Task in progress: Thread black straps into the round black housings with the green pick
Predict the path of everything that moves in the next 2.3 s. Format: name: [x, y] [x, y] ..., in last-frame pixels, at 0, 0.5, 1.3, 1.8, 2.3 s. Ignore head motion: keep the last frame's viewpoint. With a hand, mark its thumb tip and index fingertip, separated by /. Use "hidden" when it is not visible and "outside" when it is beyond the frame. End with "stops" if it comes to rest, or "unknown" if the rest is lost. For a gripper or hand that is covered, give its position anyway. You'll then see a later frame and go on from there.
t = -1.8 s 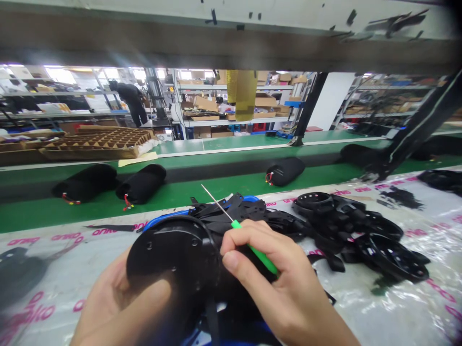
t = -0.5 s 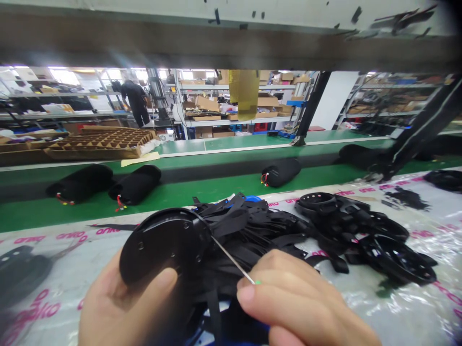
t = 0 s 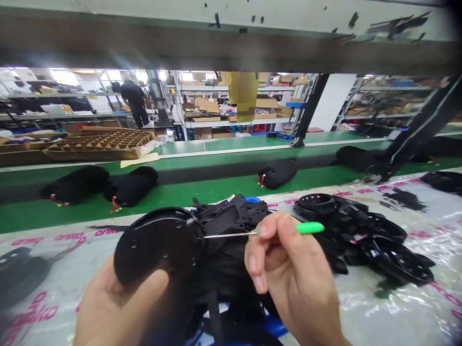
green-handled pick: [278, 231] [253, 228] [259, 226] [244, 229] [325, 203]
round black housing: hidden hidden [168, 245] [180, 258] [267, 196]
right hand: [277, 215]/[262, 239] [257, 210]/[246, 232] [265, 211]/[246, 231] [210, 263]/[242, 241] [284, 202]/[314, 210]

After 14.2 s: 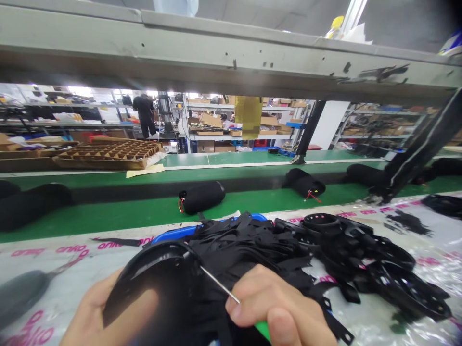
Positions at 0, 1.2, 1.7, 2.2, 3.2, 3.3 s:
green-handled pick: hidden [249, 279] [248, 277] [287, 244] [154, 182] [159, 184]
round black housing: hidden [170, 301] [178, 304] [143, 263] [63, 228] [57, 227]
black cylindrical speaker body with wires: [204, 197] [204, 197] [204, 197] [204, 197] [162, 207] [166, 205]

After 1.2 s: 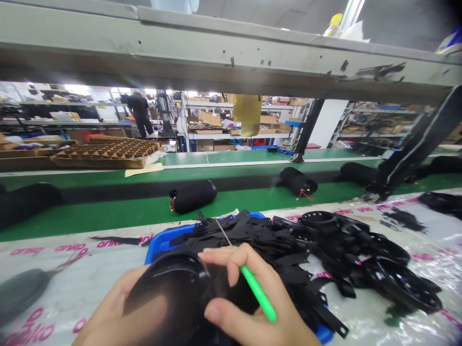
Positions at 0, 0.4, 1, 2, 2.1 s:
green-handled pick: [247, 275] [246, 273] [284, 240] [153, 181] [158, 183]
round black housing: [170, 296] [177, 299] [143, 260] [64, 227] [57, 225]
black cylindrical speaker body with wires: [194, 196] [194, 196] [194, 196] [161, 206] [165, 204]
right hand: [209, 309]/[233, 289] [206, 312]/[235, 289] [319, 241]/[269, 227] [150, 209]/[151, 197] [155, 205]/[154, 194]

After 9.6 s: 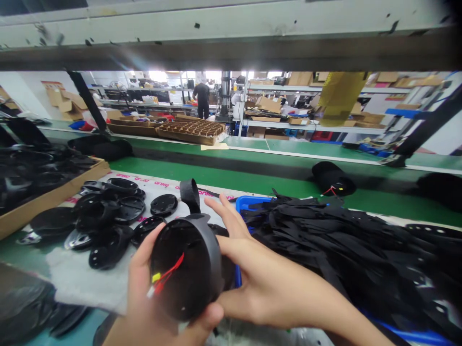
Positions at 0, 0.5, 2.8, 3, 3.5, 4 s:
green-handled pick: hidden hidden [281, 295] [281, 295] [339, 270] [429, 231]
round black housing: hidden hidden [205, 259] [207, 211] [246, 145] [330, 131]
black cylindrical speaker body with wires: [225, 264] [206, 268] [218, 276] [220, 232] [245, 163] [292, 148]
left hand: [222, 289]/[162, 226] [224, 285]/[188, 216] [217, 287]/[177, 258] [218, 239]/[188, 228] [243, 163]/[228, 153] [277, 204]/[284, 196]
right hand: [199, 319]/[179, 257] [194, 338]/[225, 219] [302, 278]/[276, 241] [304, 324]/[282, 313] unknown

